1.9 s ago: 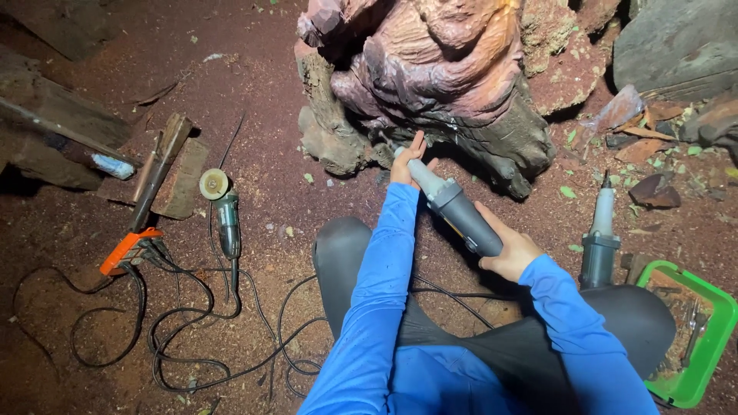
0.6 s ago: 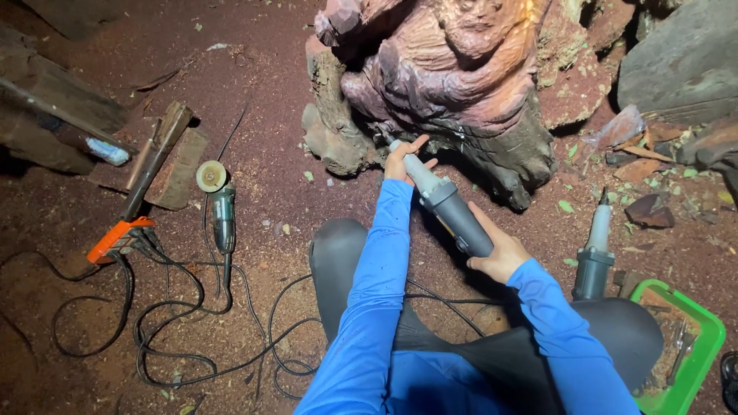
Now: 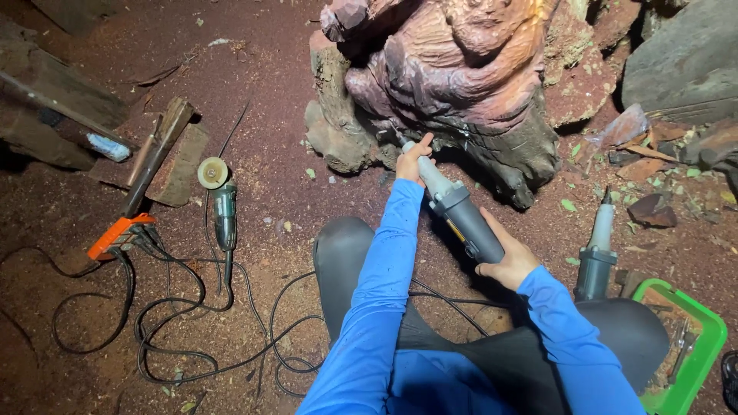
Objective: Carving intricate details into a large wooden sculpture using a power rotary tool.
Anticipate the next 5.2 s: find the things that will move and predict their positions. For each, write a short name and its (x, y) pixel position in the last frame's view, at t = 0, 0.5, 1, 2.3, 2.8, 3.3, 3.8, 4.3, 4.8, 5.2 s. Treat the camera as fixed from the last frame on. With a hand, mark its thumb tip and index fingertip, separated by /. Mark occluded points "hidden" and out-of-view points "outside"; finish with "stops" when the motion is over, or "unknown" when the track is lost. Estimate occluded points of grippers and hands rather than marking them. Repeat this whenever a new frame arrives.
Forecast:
grey and black rotary die grinder: (455, 205) (477, 195) (477, 188) stops
left hand: (426, 147)/(427, 132) (438, 139)/(439, 135) (436, 136)/(445, 130) (435, 141)/(444, 130) (435, 134)/(444, 128) (441, 126)/(439, 128) (434, 136)/(443, 128) (433, 136)/(444, 124) (433, 132)/(440, 130) (435, 130)/(434, 137)
right hand: (471, 268)/(480, 208) (506, 257)/(504, 195) (507, 249)/(504, 187) (506, 248)/(500, 188) (499, 248)/(497, 186) (498, 246)/(496, 186) (497, 247)/(496, 185) (501, 247)/(497, 186) (503, 248)/(497, 187) (507, 244)/(498, 184)

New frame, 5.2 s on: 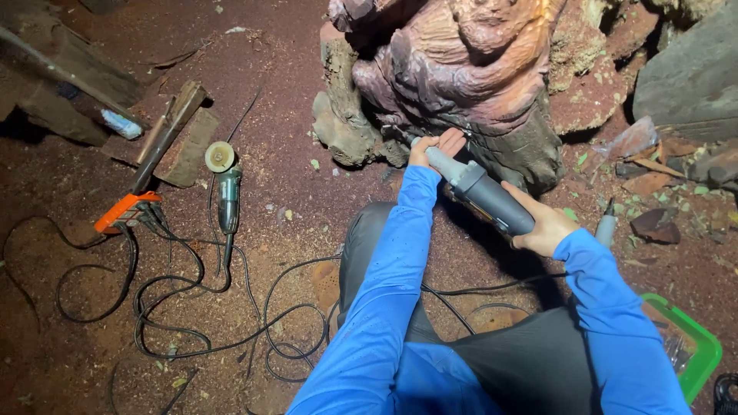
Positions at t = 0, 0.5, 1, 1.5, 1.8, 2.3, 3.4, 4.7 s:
grey and black rotary die grinder: (476, 187) (480, 185) (483, 176) (484, 174) (488, 174) (490, 175) (491, 182) (490, 189)
left hand: (442, 126)/(441, 134) (442, 130)/(454, 124) (440, 129)/(454, 120) (442, 122)/(455, 121) (449, 123)/(459, 121) (455, 125)/(461, 119) (455, 128)/(462, 125) (462, 121)/(448, 131)
right hand: (509, 243)/(503, 183) (505, 244)/(503, 182) (516, 233)/(506, 173) (519, 228)/(507, 169) (517, 233)/(509, 171) (523, 236)/(514, 175) (512, 244)/(511, 181) (511, 250)/(513, 187)

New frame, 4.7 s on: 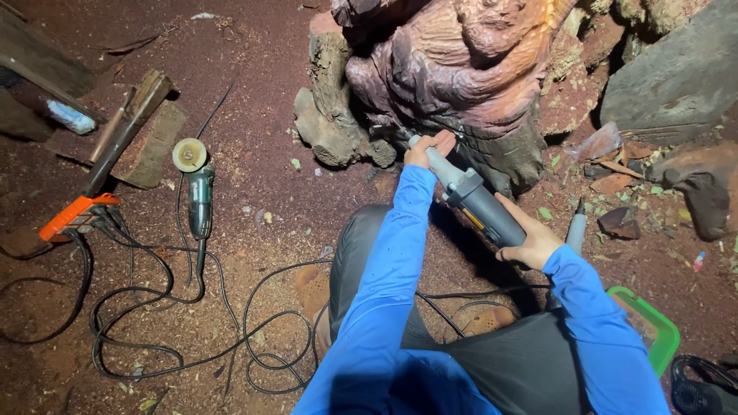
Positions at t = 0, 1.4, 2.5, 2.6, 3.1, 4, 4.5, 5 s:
left hand: (447, 126)/(429, 135) (439, 128)/(434, 133) (432, 139)/(435, 136) (432, 140)/(435, 137) (432, 140)/(435, 136) (430, 147)/(434, 143) (438, 148)/(443, 144) (422, 146)/(427, 139)
right hand: (492, 254)/(493, 193) (483, 251)/(486, 191) (485, 256)/(489, 196) (484, 257)/(489, 196) (485, 256)/(489, 195) (486, 265)/(491, 203) (500, 267)/(504, 206) (487, 257)/(484, 194)

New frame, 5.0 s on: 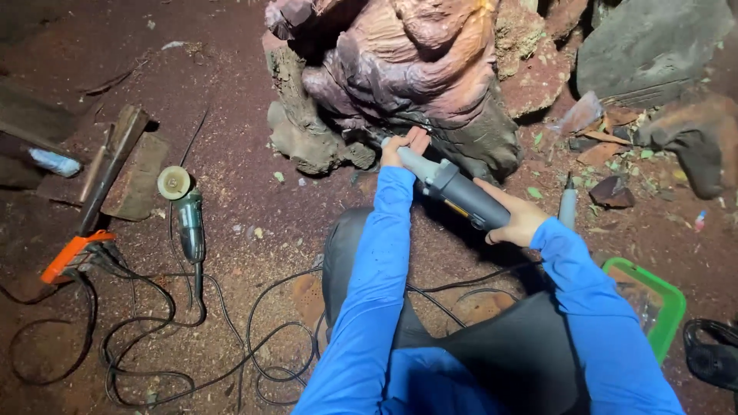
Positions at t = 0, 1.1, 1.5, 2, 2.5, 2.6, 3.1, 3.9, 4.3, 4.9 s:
grey and black rotary die grinder: (449, 184) (415, 175) (451, 181) (457, 184) (456, 182) (457, 181) (455, 177) (458, 177) (456, 175) (459, 183)
left hand: (409, 137)/(413, 129) (365, 138)/(374, 133) (411, 132)/(420, 121) (417, 132)/(426, 122) (421, 127)/(413, 126) (424, 121)/(410, 126) (419, 120)/(404, 126) (423, 120)/(418, 119) stops
right hand: (480, 242)/(472, 179) (461, 227)/(451, 168) (483, 239)/(476, 177) (484, 244)/(482, 181) (476, 241)/(478, 181) (478, 238)/(479, 179) (477, 235)/(478, 175) (476, 239)/(478, 177) (477, 240)/(479, 178) (479, 244)/(483, 181)

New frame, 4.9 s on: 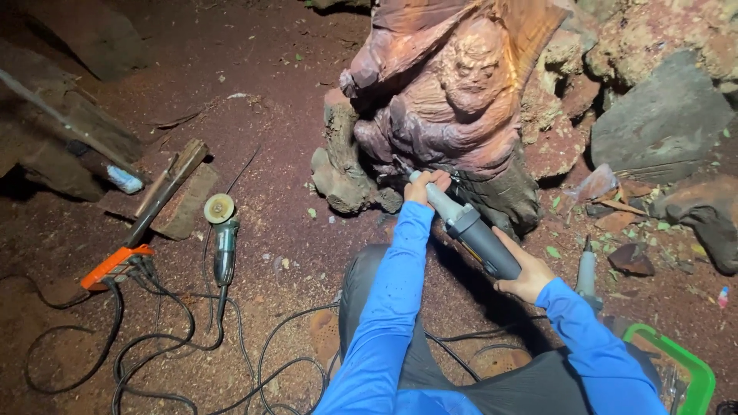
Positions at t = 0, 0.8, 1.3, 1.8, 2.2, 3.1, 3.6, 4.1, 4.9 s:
left hand: (436, 172)/(431, 173) (435, 175)/(426, 175) (439, 175)/(435, 173) (437, 178)/(440, 171) (441, 177)/(440, 175) (448, 179)/(440, 175) (447, 178)/(439, 174) (453, 178)/(448, 170) (451, 180)/(445, 170)
right hand: (487, 284)/(490, 225) (485, 287)/(490, 228) (490, 291)/(493, 232) (490, 295)/(495, 235) (483, 296)/(495, 236) (482, 297)/(496, 238) stops

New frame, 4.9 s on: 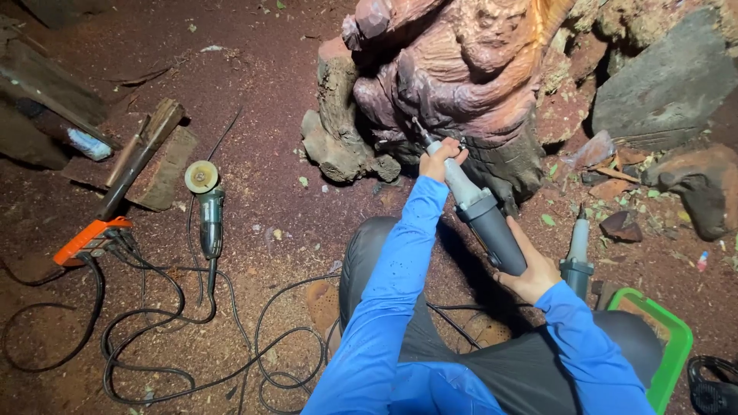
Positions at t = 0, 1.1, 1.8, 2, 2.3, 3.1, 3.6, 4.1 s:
left hand: (456, 150)/(449, 139) (457, 150)/(457, 140) (454, 147)/(458, 144) (454, 147)/(459, 141) (455, 149)/(461, 135) (457, 149)/(462, 132) (454, 153)/(458, 143) (459, 159)/(462, 144)

